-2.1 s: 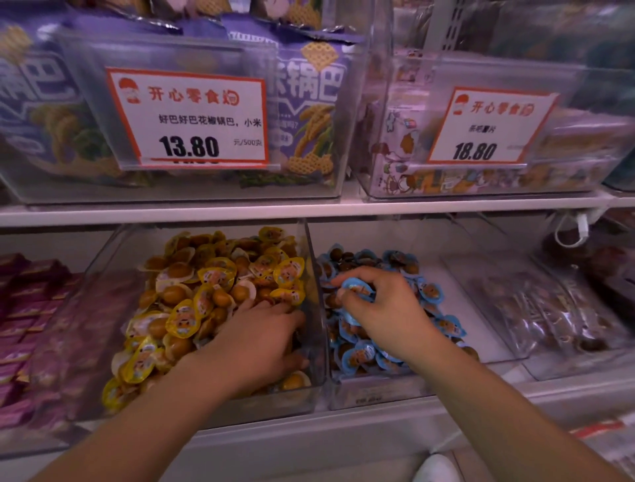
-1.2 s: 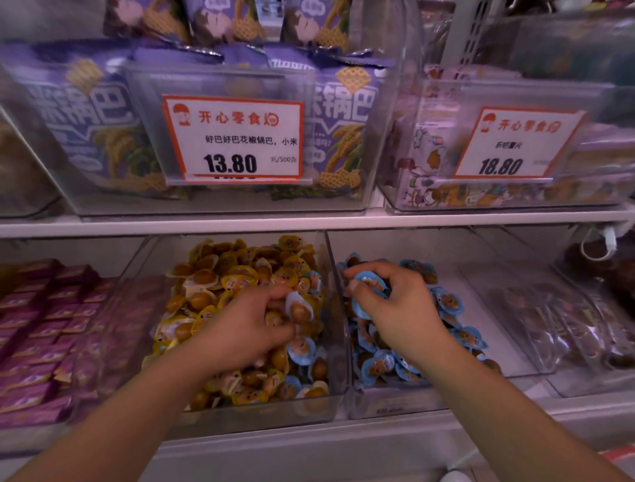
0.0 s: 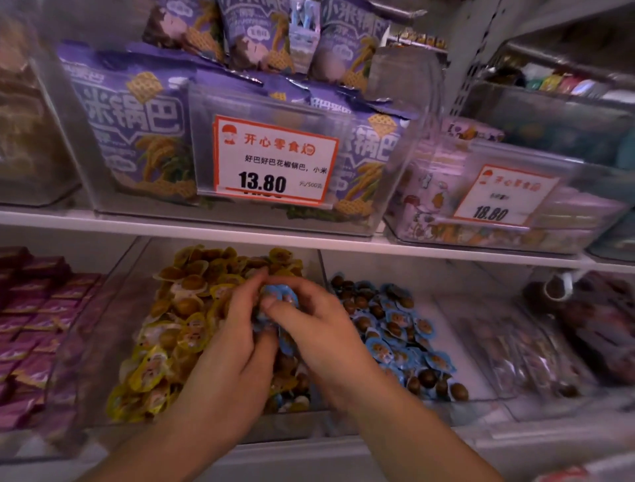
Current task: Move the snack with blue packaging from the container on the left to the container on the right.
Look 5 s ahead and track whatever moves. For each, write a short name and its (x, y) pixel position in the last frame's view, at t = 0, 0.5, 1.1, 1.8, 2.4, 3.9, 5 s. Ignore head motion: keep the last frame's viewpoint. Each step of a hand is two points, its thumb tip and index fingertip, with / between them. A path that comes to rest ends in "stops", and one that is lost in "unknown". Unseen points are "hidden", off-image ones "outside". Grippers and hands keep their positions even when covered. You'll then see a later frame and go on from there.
left hand: (272, 319)/(273, 269) (307, 313)/(322, 271) (182, 332)/(196, 317) (111, 340)/(124, 296) (107, 337)/(126, 299) (224, 373)/(226, 345) (254, 330)/(254, 296)
right hand: (264, 299)/(260, 283) (392, 279)/(388, 271) (283, 303)/(266, 293) (245, 312)/(237, 287) (201, 377)/(192, 308) (261, 313)/(246, 293) (385, 293)/(378, 282)

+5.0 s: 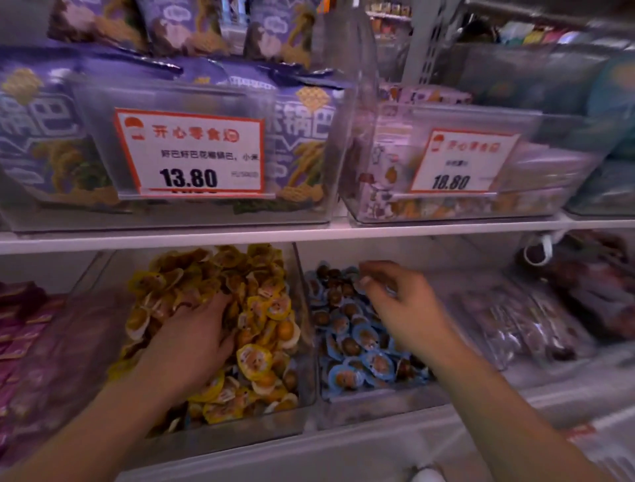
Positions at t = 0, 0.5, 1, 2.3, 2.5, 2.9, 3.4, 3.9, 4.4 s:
bunch of blue-wrapped snack cups: hidden hidden hidden (215, 302) (217, 325) (217, 329) (214, 322) (206, 318) (358, 289)
blue-wrapped snack cup: hidden hidden hidden (144, 295) (151, 307) (184, 328) (172, 314) (191, 300) (367, 276)
left hand: (236, 332)/(233, 297) (198, 360)/(207, 340) (192, 355)/(191, 333) (137, 296)/(153, 279) (153, 305)/(170, 287) (188, 327)/(202, 310) (177, 314)/(184, 296) (198, 311)/(186, 292) (254, 331)/(271, 308)
right hand: (363, 278)/(357, 268) (235, 334)/(239, 283) (210, 309)/(210, 312) (235, 271)/(213, 282) (237, 299)/(223, 297) (231, 326)/(216, 325) (214, 333)/(214, 307) (210, 297)/(194, 301) (345, 279)/(342, 288)

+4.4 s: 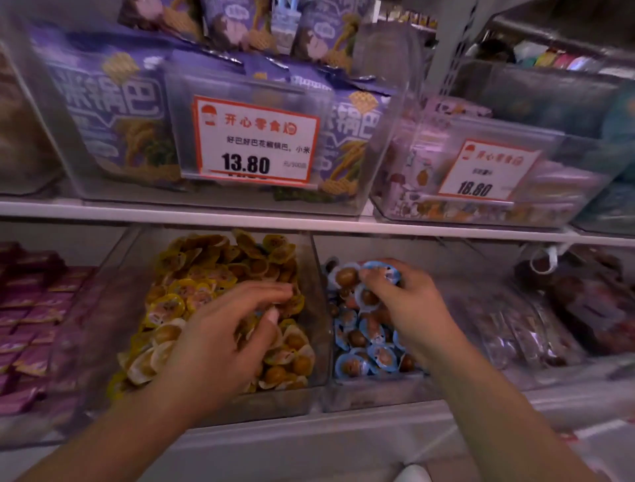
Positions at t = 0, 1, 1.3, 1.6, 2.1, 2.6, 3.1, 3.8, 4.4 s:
bunch of blue-wrapped snack cups: hidden (232, 346) hidden hidden hidden hidden hidden (212, 286) (258, 290)
left hand: (278, 311)/(294, 292) (254, 304)/(245, 272) (256, 360)/(281, 327) (248, 337)/(274, 311) (258, 320)/(271, 297) (253, 329)/(260, 318) (278, 340)/(274, 318) (205, 265)/(223, 277) (273, 313)/(262, 262)
right hand: (361, 272)/(358, 281) (322, 294)/(319, 283) (320, 294)/(318, 283) (320, 295)/(317, 283) (321, 294)/(316, 284) (319, 294)/(316, 284) (320, 296)/(314, 284) (208, 313)/(218, 282) (266, 266)/(235, 271)

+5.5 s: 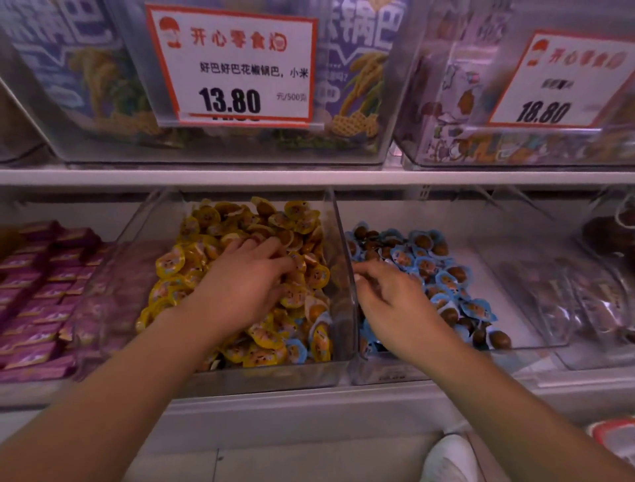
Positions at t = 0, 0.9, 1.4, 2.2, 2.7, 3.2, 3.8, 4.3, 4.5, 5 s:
blue-wrapped snack cup: (295, 351) (291, 300) (288, 270) (209, 293) (235, 301) hidden hidden hidden (270, 226) (331, 236)
blue-wrapped snack cup: hidden hidden hidden hidden hidden (279, 283) (309, 261) (313, 260) (342, 220) (358, 246)
left hand: (293, 287)/(301, 273) (336, 356)/(341, 339) (293, 281)/(296, 272) (219, 294)/(220, 284) (253, 308)/(247, 303) (271, 337)/(264, 315) (319, 349)/(319, 307) (312, 299)/(308, 297) (271, 214)/(270, 233) (337, 281)/(324, 202)
right hand: (354, 272)/(341, 270) (356, 273)/(341, 272) (357, 269)/(343, 263) (289, 332)/(290, 307) (266, 286)/(264, 268) (254, 290)/(261, 263) (299, 270)/(293, 245) (302, 266)/(297, 241) (335, 213)/(326, 209) (324, 242)/(317, 228)

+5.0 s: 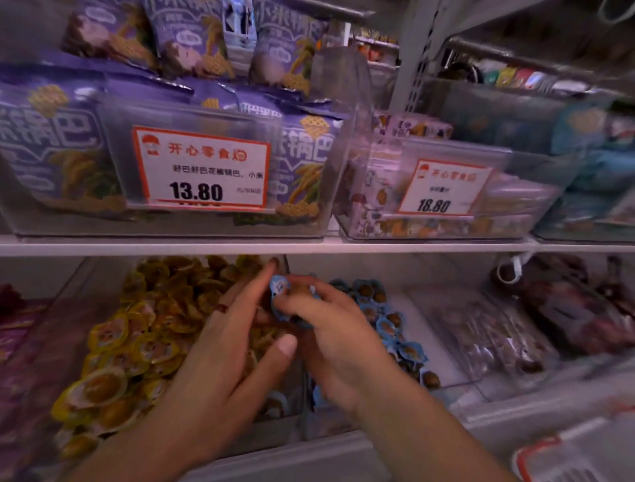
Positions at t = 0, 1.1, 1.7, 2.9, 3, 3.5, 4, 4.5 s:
blue-wrapped snack cup: hidden hidden (235, 333) (249, 301) (247, 303) (118, 339) (64, 341) (79, 338)
blue-wrapped snack cup: hidden hidden hidden (165, 297) (156, 291) (114, 325) (58, 327) (72, 326)
left hand: (287, 339)/(275, 266) (158, 388)/(149, 381) (213, 401)/(236, 348) (187, 312)/(169, 296) (173, 301)/(153, 283) (113, 296)/(130, 289) (58, 287)/(87, 284) (73, 288)/(98, 288)
right hand: (275, 301)/(269, 288) (183, 356)/(189, 303) (226, 345)/(222, 327) (241, 313)/(240, 287) (235, 311)/(234, 280) (178, 306)/(155, 290) (202, 347)/(203, 320) (174, 371)/(198, 325)

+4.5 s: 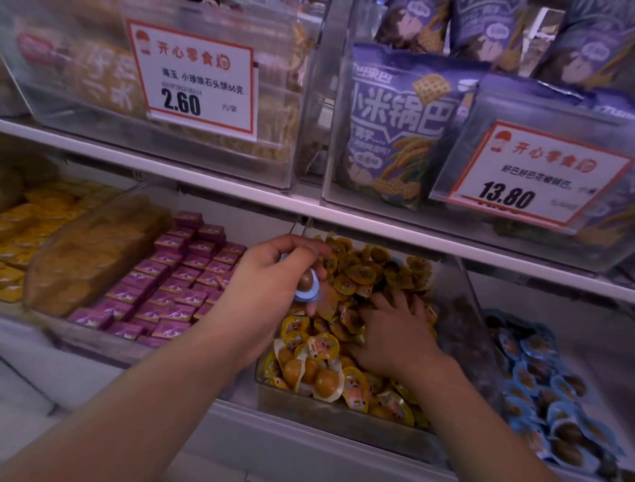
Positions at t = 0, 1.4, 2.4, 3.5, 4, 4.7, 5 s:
blue-wrapped snack cup: hidden hidden (387, 360) (289, 264) (295, 271) (310, 272) (351, 283)
blue-wrapped snack cup: hidden hidden hidden hidden (397, 310) (378, 292) (394, 289)
left hand: (311, 249)/(329, 255) (432, 304)/(439, 293) (393, 365)/(366, 338) (300, 259)/(311, 244) (304, 268)/(318, 254) (319, 270)/(333, 256) (356, 287)/(373, 265)
right hand: (336, 344)/(354, 308) (430, 295)/(396, 296) (480, 311)/(461, 299) (347, 327)/(336, 312) (388, 317)/(384, 313) (363, 308)/(362, 290) (388, 296)/(376, 288)

